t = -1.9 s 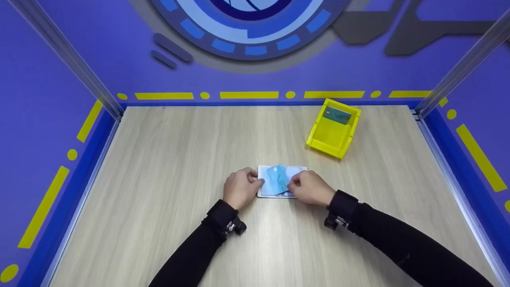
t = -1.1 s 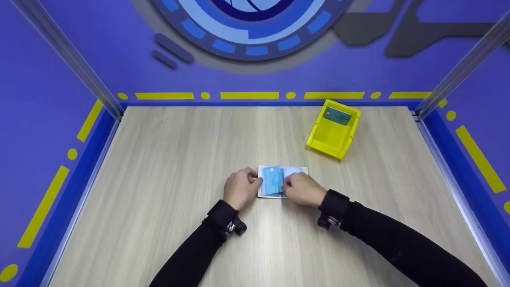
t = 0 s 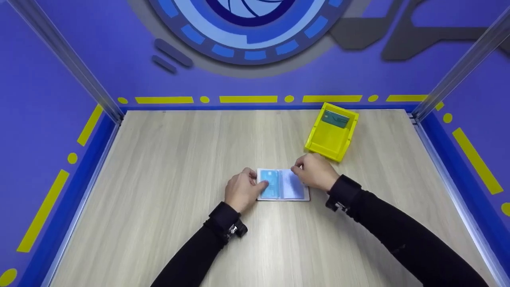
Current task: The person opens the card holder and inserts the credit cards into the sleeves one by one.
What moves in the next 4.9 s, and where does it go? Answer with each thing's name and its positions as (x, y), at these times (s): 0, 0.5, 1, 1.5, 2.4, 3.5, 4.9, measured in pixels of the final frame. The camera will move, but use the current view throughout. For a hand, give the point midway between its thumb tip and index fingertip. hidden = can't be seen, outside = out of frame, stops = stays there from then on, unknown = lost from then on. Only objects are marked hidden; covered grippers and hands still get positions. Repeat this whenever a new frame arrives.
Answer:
right hand: (294, 174) (299, 177) (299, 177) (300, 178) (282, 170) (271, 175) (343, 121)

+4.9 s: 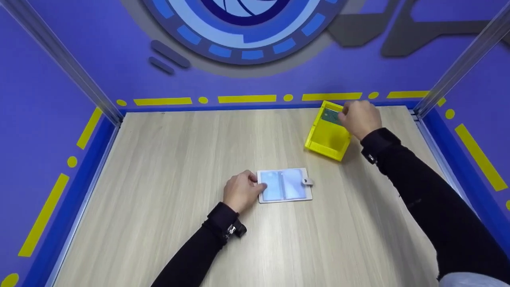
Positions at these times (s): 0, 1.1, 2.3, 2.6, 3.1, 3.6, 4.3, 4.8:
teal credit card: (333, 116) (333, 116) (336, 114) (337, 110) (318, 120) (296, 160) (290, 177) (287, 179)
right hand: (343, 119) (353, 114) (352, 116) (351, 118) (332, 131) (310, 169) (305, 184) (302, 186)

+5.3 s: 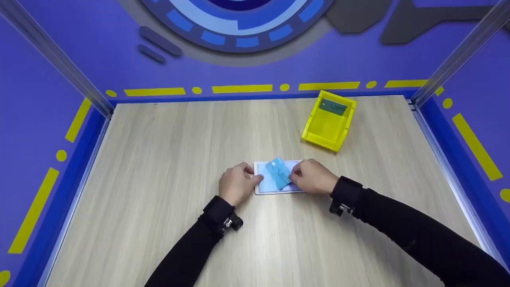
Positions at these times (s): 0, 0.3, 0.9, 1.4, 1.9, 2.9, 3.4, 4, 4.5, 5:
teal credit card: (279, 173) (276, 174) (273, 176) (271, 177) (268, 177) (269, 176) (269, 176) (269, 176) (269, 176) hidden
left hand: (261, 178) (261, 178) (261, 178) (259, 176) (259, 176) (261, 181) (261, 181) (263, 179) (264, 178) (251, 174)
right hand: (295, 183) (292, 186) (287, 187) (284, 183) (281, 182) (305, 180) (308, 178) (310, 164) (282, 164) (265, 170)

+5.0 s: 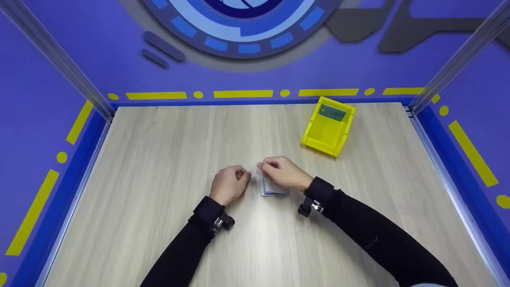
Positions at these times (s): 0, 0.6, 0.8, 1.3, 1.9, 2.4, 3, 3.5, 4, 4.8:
white card holder with clear sleeves: (273, 183) (273, 178) (274, 178) (273, 178) (272, 177) (294, 161) (287, 164) (273, 172) (279, 176) (275, 177)
left hand: (251, 178) (254, 175) (260, 177) (259, 182) (260, 183) (260, 182) (260, 182) (261, 182) (264, 178) (266, 176)
right hand: (266, 174) (277, 184) (280, 184) (283, 177) (282, 176) (299, 157) (290, 169) (274, 179) (290, 173) (291, 187)

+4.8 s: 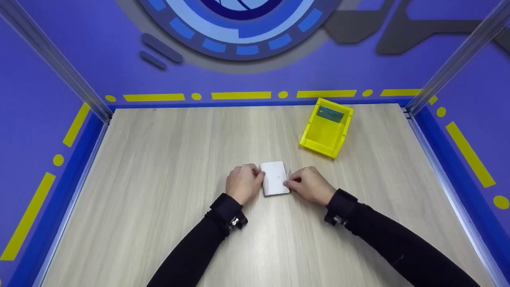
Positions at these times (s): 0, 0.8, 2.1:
left hand: (265, 177) (267, 191) (268, 191)
right hand: (290, 188) (294, 179) (281, 181)

